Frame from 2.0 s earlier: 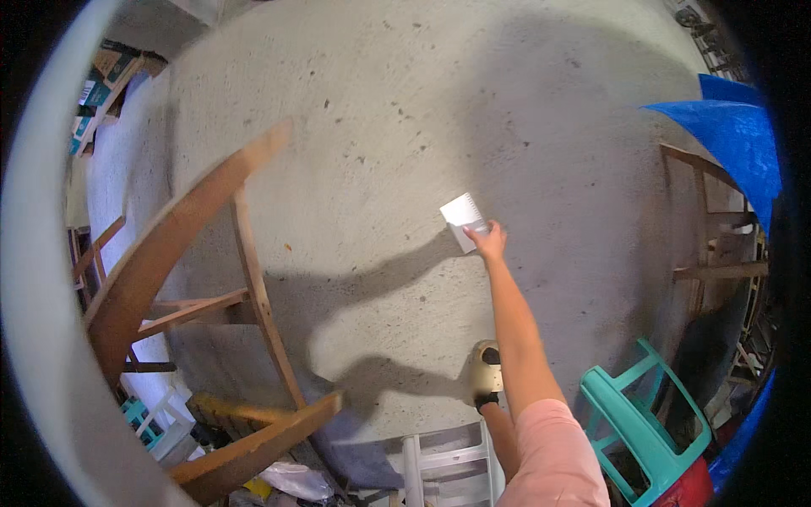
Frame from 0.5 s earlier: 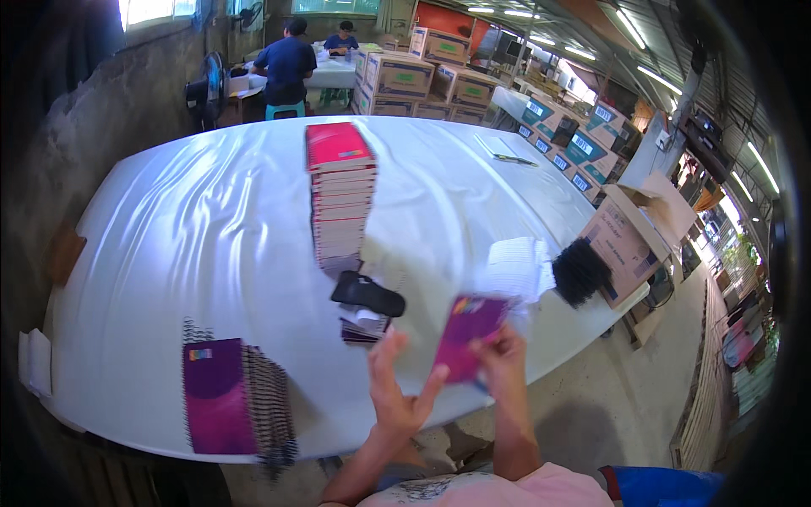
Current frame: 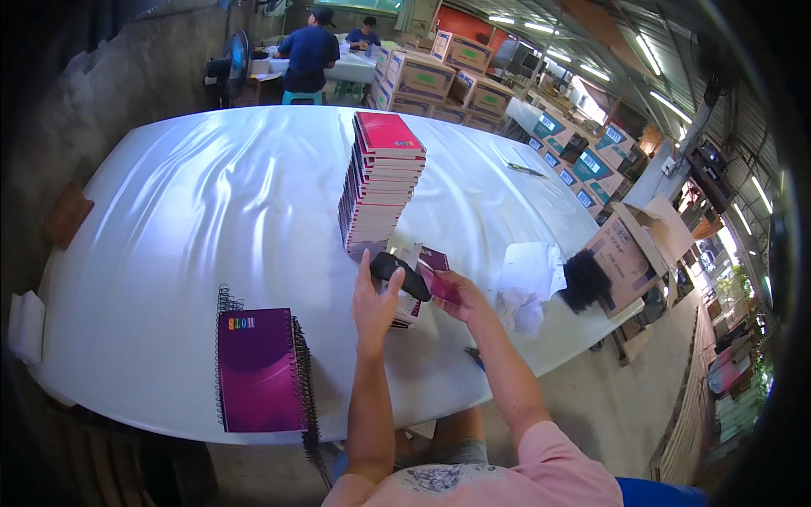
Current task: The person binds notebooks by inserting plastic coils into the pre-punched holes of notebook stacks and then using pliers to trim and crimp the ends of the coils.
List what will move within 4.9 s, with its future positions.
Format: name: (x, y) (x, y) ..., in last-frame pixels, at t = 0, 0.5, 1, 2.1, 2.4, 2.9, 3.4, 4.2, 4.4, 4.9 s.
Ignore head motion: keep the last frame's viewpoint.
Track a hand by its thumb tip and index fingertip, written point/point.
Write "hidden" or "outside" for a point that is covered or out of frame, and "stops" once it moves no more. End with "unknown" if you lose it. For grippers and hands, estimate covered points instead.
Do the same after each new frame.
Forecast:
purple notebook: (435, 274) (422, 274) (430, 261) (435, 355) (465, 368) (451, 387) (432, 378) stops
black rubber sole piece: (399, 275) (373, 286) (401, 302) (363, 357) stops
white paper holding coil clippings: (528, 285) (528, 285) (528, 285) (528, 285) (528, 285) (528, 285) (528, 285) (484, 266) (500, 267) (500, 267)
left hand: (396, 275)/(363, 257) (345, 268)/(349, 259) (376, 273)/(377, 272) (422, 357)/(420, 329) (450, 375)/(462, 353) (461, 400)/(445, 362) (469, 382)/(457, 371) (460, 377)/(444, 374) (452, 380)/(435, 379) (458, 377)/(442, 374)
right hand: (441, 271)/(435, 271) (419, 268)/(419, 270) (426, 270)/(425, 263) (454, 358)/(443, 337) (475, 374)/(491, 344) (467, 391)/(472, 378) (480, 385)/(476, 375) (451, 272)/(449, 259) (523, 295)/(516, 291) (539, 278)/(537, 268)

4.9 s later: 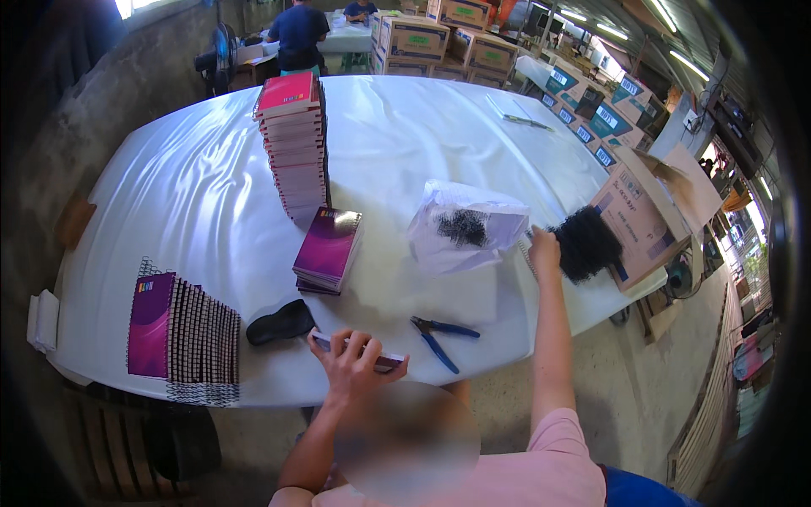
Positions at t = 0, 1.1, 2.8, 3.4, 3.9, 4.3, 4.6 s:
purple notebook: (359, 354) (361, 353) (346, 368) (344, 352) (349, 356) (353, 359) (355, 361)
black rubber sole piece: (280, 323) (280, 323) (384, 378) (379, 362) (363, 332) (338, 351) (489, 283)
black spiral coil: (527, 247) (413, 362) (411, 401) (393, 384) (368, 364) (357, 360) (352, 347)
left hand: (401, 356)/(376, 351) (403, 363)/(380, 354) (377, 379)/(357, 363) (382, 371)/(354, 346) (378, 364)/(327, 327) (378, 369)/(328, 328) (349, 352)/(331, 341)
right hand: (535, 243)/(533, 231) (415, 363)/(411, 354) (405, 368)/(395, 361) (405, 352)/(387, 340) (388, 342)/(368, 331) (367, 344)/(348, 336) (501, 301)/(504, 276)

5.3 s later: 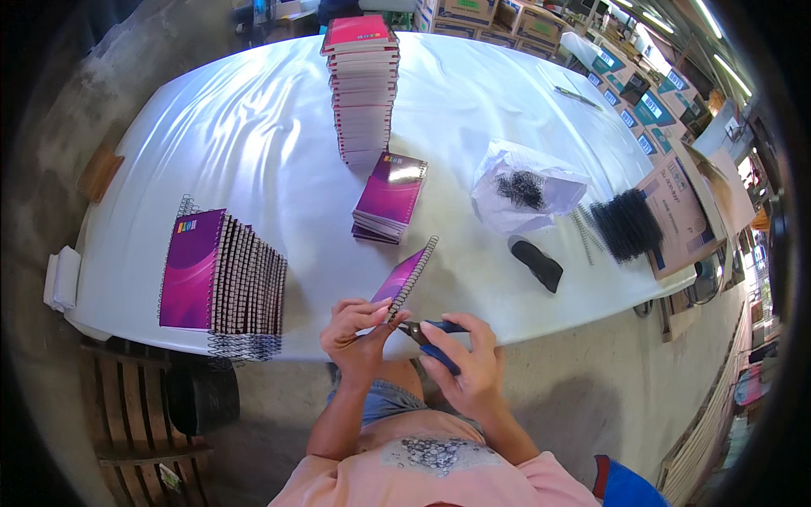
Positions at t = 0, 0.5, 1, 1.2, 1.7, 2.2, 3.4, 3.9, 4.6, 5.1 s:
purple notebook: (402, 281) (399, 279) (235, 377) (153, 268) (198, 267) (186, 268) stops
purple notebook: (392, 189) (392, 189) (392, 189) (392, 189) (392, 189) (404, 190) (394, 311) stops
blue-handled pliers: (432, 338) (416, 351) (484, 298) stops
black spiral coil: (413, 278) (413, 276) (200, 374) (114, 253) (168, 243) (162, 261) stops
black spiral coil: hidden hidden hidden hidden hidden hidden (581, 215) (467, 307) (462, 321) (461, 340)
left hand: (400, 318)/(386, 314) (404, 323)/(389, 328) (199, 425)/(169, 430) (134, 327)/(116, 324) (171, 297)/(166, 287) (367, 415)/(349, 409) (436, 317)/(414, 314) (440, 318)/(418, 314) (434, 322)/(414, 307) (424, 333)/(406, 318)
right hand: (425, 361)/(426, 328) (430, 360)/(420, 334) (354, 364)/(347, 245) (178, 199)/(171, 166) (204, 221)/(204, 196) (406, 200)/(426, 190) (594, 222)/(589, 205) (476, 314)/(469, 303) (461, 315)/(454, 302) (548, 284)/(545, 257)

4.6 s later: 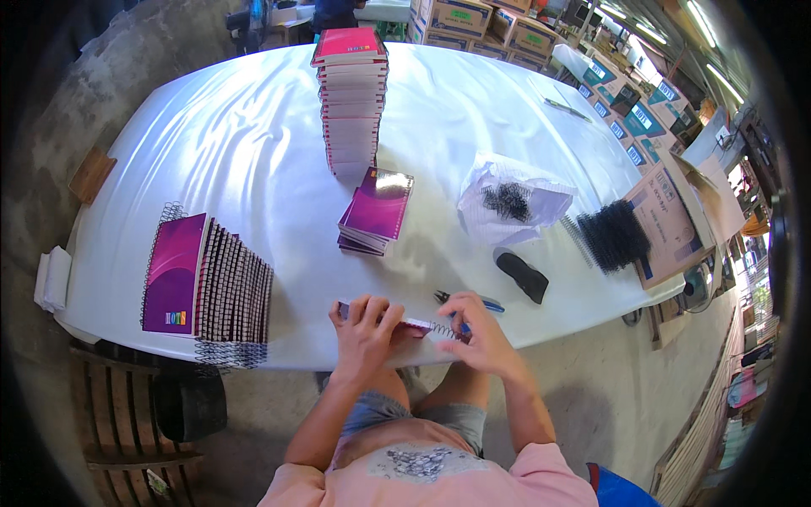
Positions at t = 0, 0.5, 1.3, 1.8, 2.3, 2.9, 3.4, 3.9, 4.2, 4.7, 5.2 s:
purple notebook: (383, 321) (381, 326) (389, 325) (390, 329) (376, 321) (391, 322) (377, 311) (364, 295) (367, 296) (356, 296) (347, 376)
black rubber sole piece: (521, 275) (520, 265) (439, 348) (457, 334) (406, 335) (392, 309) (500, 251) (493, 259) stops
blue-handled pliers: (468, 304) (468, 304) (468, 304) (468, 304) (468, 304) (468, 304) (468, 304) (399, 348) (400, 346) (394, 376) (465, 312)
black spiral coil: (445, 331) (444, 350) (471, 369) (453, 357) (440, 350) (409, 328) (378, 302) (377, 288) (384, 286) (376, 289) (352, 361)
left hand: (417, 332)/(396, 317) (407, 343)/(389, 328) (408, 342)/(388, 324) (406, 342)/(384, 318) (405, 337)/(363, 293) (404, 334)/(358, 290) (356, 309)/(332, 301) (361, 319)/(330, 307) (364, 324)/(322, 310) (358, 329)/(344, 327) (274, 418)/(230, 429)
right hand: (443, 325)/(436, 312) (533, 294)/(530, 267) (441, 334)/(426, 324) (436, 327)/(423, 317) (419, 320)/(403, 308) (399, 303)/(383, 289) (508, 285)/(517, 253) (403, 366)/(397, 335) (395, 367)/(393, 336) (408, 366)/(394, 341) (434, 373)/(490, 271)

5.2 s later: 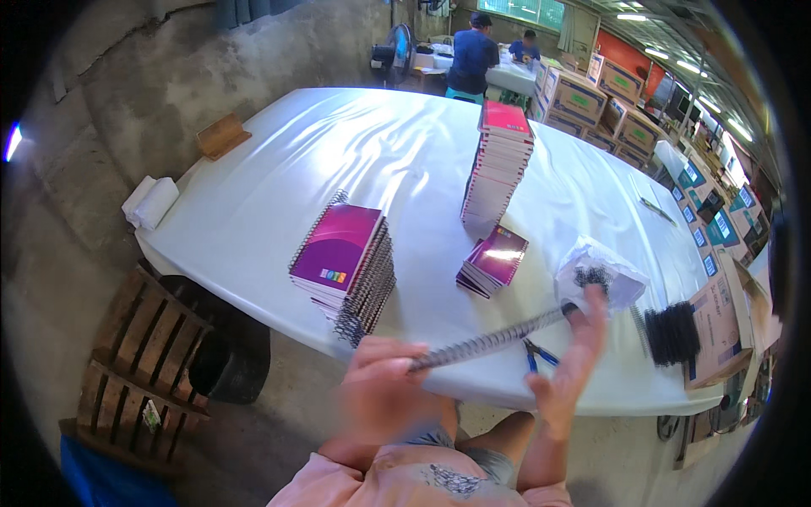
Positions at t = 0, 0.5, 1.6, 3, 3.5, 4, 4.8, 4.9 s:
purple notebook: (488, 345) (334, 219) (335, 237) stops
purple notebook: (498, 255) (498, 255) (498, 255) (498, 255) (498, 255) (529, 254) (475, 341) (471, 342)
black spiral coil: (488, 341) (362, 225) (360, 248) stops
left hand: (410, 368)/(375, 363) (281, 252)/(276, 228) (83, 316)/(114, 214) unknown
right hand: (537, 366)/(589, 302) (344, 187)/(359, 162) unknown

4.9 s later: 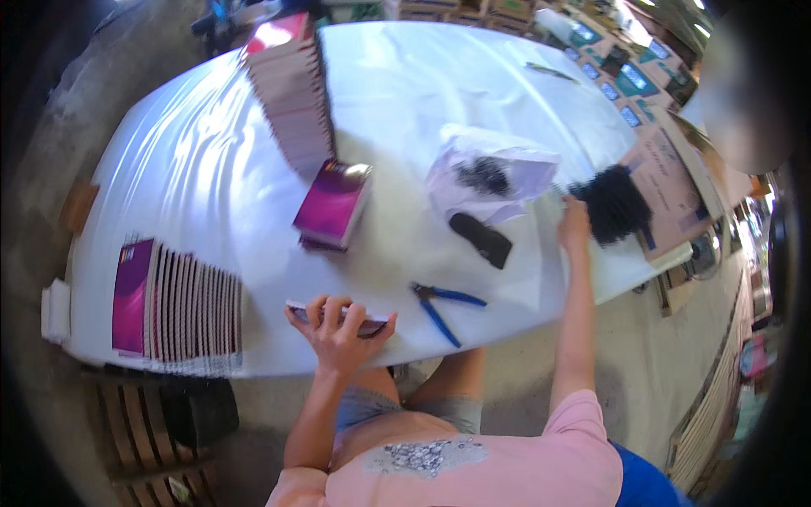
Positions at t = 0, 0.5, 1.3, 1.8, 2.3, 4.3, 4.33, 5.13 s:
purple notebook: (338, 319) (332, 330) (332, 326) (339, 335) (341, 335) (317, 319) (316, 313) (296, 313)
black rubber sole piece: (480, 240) (480, 240) (480, 240) (476, 227) (393, 360) (459, 252) stops
blue-handled pliers: (441, 305) (441, 305) (441, 305) (441, 305) (441, 305) (421, 305) (413, 306) (335, 387)
black spiral coil: (561, 198) (398, 319) (403, 332) (404, 333) (436, 373) (330, 309) (325, 306) (315, 301)
left hand: (386, 315)/(359, 317) (382, 326)/(357, 327) (377, 333)/(349, 322) (370, 343)/(336, 326) (374, 344)/(337, 325) (325, 333)/(264, 314) (323, 333)/(261, 316) (304, 341)/(257, 343)
right hand: (563, 208)/(563, 197) (403, 324)/(395, 310) (400, 332)/(394, 308) (495, 243)/(489, 222) (413, 332)/(397, 334) (428, 316)/(435, 287) (417, 325)/(423, 293) (345, 384)/(338, 352)

